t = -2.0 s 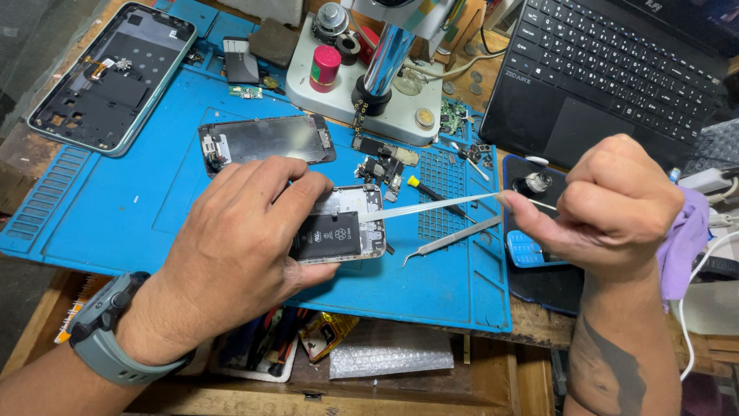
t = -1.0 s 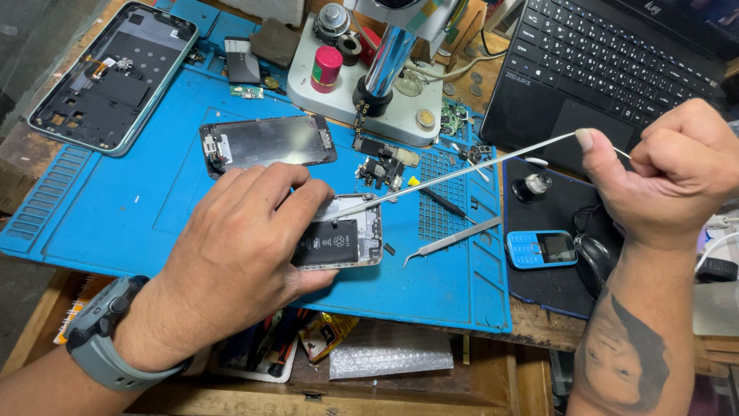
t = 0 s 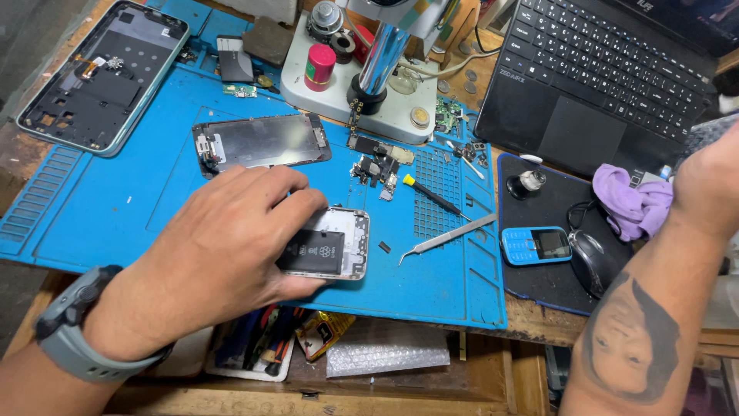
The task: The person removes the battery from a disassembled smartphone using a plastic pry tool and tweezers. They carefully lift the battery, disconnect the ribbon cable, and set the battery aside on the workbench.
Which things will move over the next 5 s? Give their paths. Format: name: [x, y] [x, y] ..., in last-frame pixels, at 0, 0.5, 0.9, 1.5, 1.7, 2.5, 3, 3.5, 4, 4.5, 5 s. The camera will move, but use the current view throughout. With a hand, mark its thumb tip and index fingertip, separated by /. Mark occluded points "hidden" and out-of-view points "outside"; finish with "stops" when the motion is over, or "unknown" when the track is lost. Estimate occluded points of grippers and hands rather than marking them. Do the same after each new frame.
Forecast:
silver phone housing: [307, 243] [309, 244] [301, 242] [300, 245] [299, 240] [344, 256] [344, 256] [344, 256] [344, 256] [344, 256] [343, 249]
black phone battery: [305, 252] [311, 254] [301, 245] [296, 255] [297, 249] [342, 263] stops
white stretchy adhesive strip: [495, 203] [509, 257] [419, 351] hidden hidden hidden hidden hidden hidden hidden hidden
left hand: [317, 288]/[318, 206] [331, 296]/[326, 208] [394, 344]/[379, 289] [305, 289]/[305, 203] [296, 282]/[289, 214] [284, 213]/[283, 185] [323, 206]/[330, 201] [431, 392]/[413, 382] outside [326, 295]/[339, 212] [316, 286]/[313, 213]
right hand: [736, 117]/[720, 119] [521, 259]/[515, 232] [439, 355]/[436, 342] [386, 260]/[389, 247] [393, 242]/[399, 234] outside [541, 399]/[552, 397] outside/[537, 408] [521, 409]/[526, 395] [504, 377]/[508, 348] [359, 286]/[356, 227]

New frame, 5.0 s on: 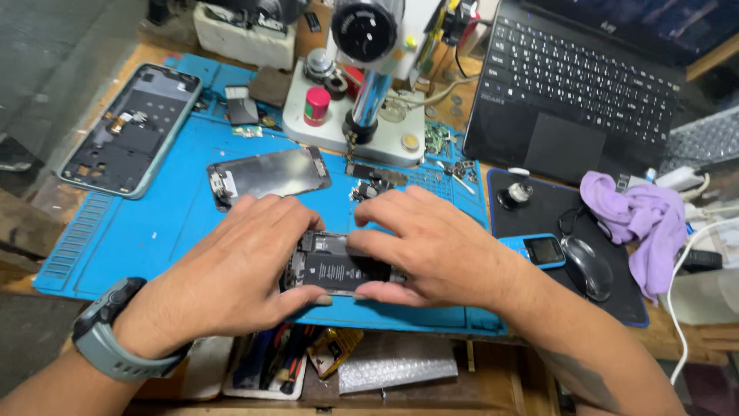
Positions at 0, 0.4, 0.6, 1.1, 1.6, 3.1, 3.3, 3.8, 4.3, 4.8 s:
silver phone housing: [343, 263] [339, 243] [336, 236] [330, 236] [332, 237] [340, 247] [334, 243] stops
black phone battery: [341, 273] [337, 251] [335, 244] [332, 245] [333, 245] [337, 254] [331, 250] stops
curved metal tweezers: [456, 242] [456, 242] [456, 242] [456, 242] [456, 242] [422, 233] [414, 235] [404, 238] [401, 243] [397, 246]
left hand: [321, 300]/[314, 231] [329, 275]/[317, 209] [328, 270]/[315, 209] [325, 274]/[318, 223] [325, 272]/[319, 224] [333, 278]/[352, 205] [328, 278]/[343, 206] stops
right hand: [361, 297]/[353, 242] [356, 284]/[353, 226] [349, 278]/[349, 224] [346, 274]/[347, 225] [344, 269]/[348, 228] [425, 241]/[426, 223] [417, 242]/[418, 224] [407, 246]/[412, 229] [405, 251]/[408, 232] [399, 255]/[404, 240]

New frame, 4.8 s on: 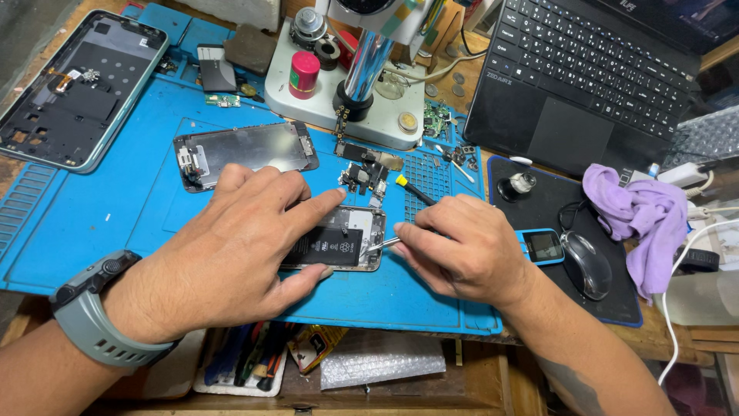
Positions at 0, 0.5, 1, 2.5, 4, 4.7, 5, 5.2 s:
silver phone housing: [322, 238] [322, 238] [321, 239] [321, 241] [319, 253] stops
curved metal tweezers: [395, 242] [398, 239] [394, 243] [388, 244] [393, 255] [422, 239] [428, 254] [447, 230]
left hand: [320, 275]/[335, 192] [319, 276]/[335, 192] [317, 277]/[333, 192] [318, 279]/[334, 196] [361, 296]/[361, 275] [354, 286]/[355, 279] [349, 285]/[356, 273] [350, 285]/[354, 268]
right hand: [394, 249]/[400, 234] [400, 246]/[406, 232] [402, 247]/[403, 234] [392, 253]/[387, 232] [396, 261]/[399, 252] [422, 244]/[434, 240] [405, 273]/[403, 244] [384, 287]/[376, 255]

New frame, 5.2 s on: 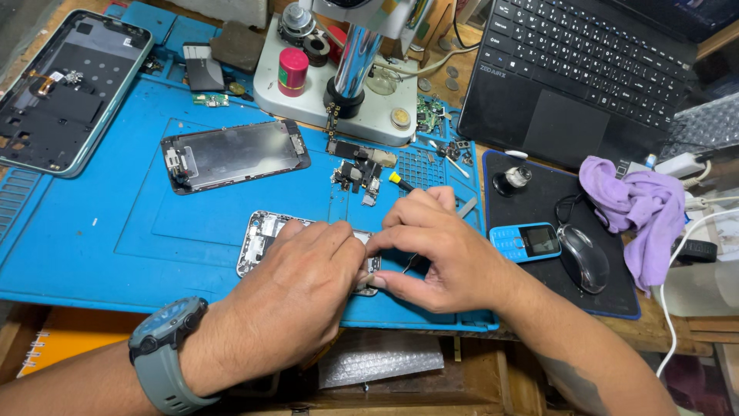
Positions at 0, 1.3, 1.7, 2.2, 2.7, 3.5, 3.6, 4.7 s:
silver phone housing: [308, 254] [325, 267] [332, 267] [333, 242] [318, 221] [320, 234] [320, 234] [337, 220]
black phone battery: hidden [329, 279] [332, 278] [335, 253] [321, 232] [319, 244] [316, 244] [328, 234]
curved metal tweezers: [441, 233] [441, 233] [441, 233] [418, 257] [422, 253] [457, 219] stops
left hand: [344, 284]/[349, 267] [350, 323]/[354, 204] [350, 320]/[348, 218] [344, 287]/[346, 200] [332, 267]/[318, 175] [307, 276]/[307, 190] [310, 271]/[309, 187] [302, 215]/[334, 179]
right hand: [379, 285]/[371, 253] [378, 286]/[377, 293] [403, 270]/[408, 274] [421, 244]/[422, 236] [418, 278]/[416, 241] [347, 266]/[338, 214] [342, 268]/[331, 218] [352, 246]/[338, 205]

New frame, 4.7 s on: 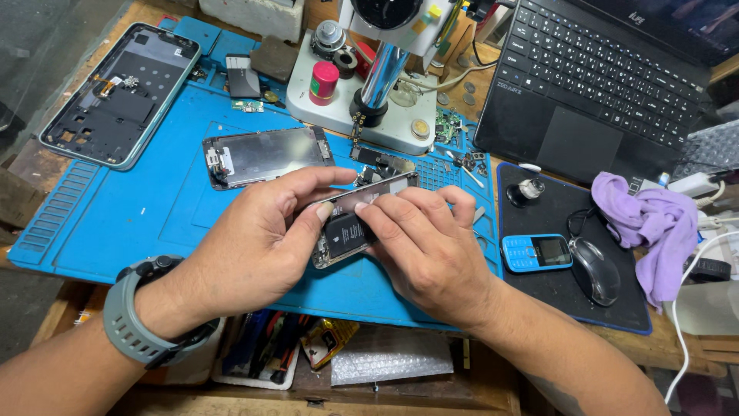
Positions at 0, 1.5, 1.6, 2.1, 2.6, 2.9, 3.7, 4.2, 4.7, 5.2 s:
silver phone housing: [360, 220] [365, 222] [369, 222] [364, 201] [361, 234] [363, 246] [360, 264] [359, 276] [347, 274] [355, 291]
black phone battery: [351, 232] [359, 234] [363, 234] [359, 225] [370, 244] [369, 252] [370, 273] [372, 286] [357, 284] hidden
left hand: [328, 213]/[359, 182] [335, 225]/[357, 204] [334, 229]/[357, 215] [348, 233]/[354, 209] [376, 280]/[381, 180] [376, 289]/[386, 195] [372, 311]/[386, 213] [364, 324]/[388, 218] [370, 320]/[384, 221] [366, 323]/[385, 240]
right hand: [373, 246]/[362, 205] [368, 248]/[381, 217] [367, 246]/[381, 213] [371, 241]/[367, 196] [370, 266]/[380, 218] [369, 274]/[380, 230] [369, 291]/[372, 255] [373, 285]/[381, 272] [364, 302]/[364, 273] [370, 296]/[378, 296]

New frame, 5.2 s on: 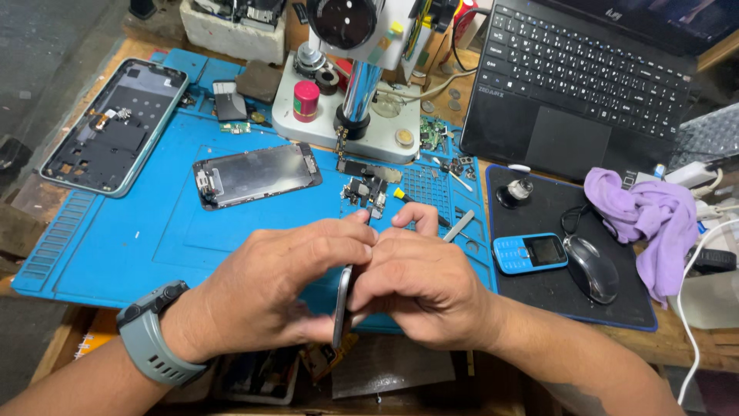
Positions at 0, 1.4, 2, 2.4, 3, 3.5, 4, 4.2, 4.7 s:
silver phone housing: [343, 303] [342, 312] [339, 314] [337, 313] [334, 312] [324, 302] [320, 300] [325, 301] [349, 262]
black phone battery: hidden [353, 321] [351, 323] [353, 324] [363, 319] [369, 305] [372, 298] [506, 224] [483, 175]
left hand: [356, 334]/[367, 252] [349, 338]/[366, 262] [345, 340]/[363, 261] [341, 345]/[363, 263] [339, 349]/[362, 265] [343, 339]/[357, 256] [332, 330]/[361, 258] [336, 337]/[352, 268] [353, 308]/[359, 212]
right hand: [359, 307]/[364, 307] [372, 311]/[368, 320] [376, 310]/[370, 321] [380, 310]/[375, 322] [389, 312]/[386, 328] [393, 310]/[399, 317] [401, 311]/[413, 299] [579, 233]/[579, 223] [478, 153]/[478, 132]

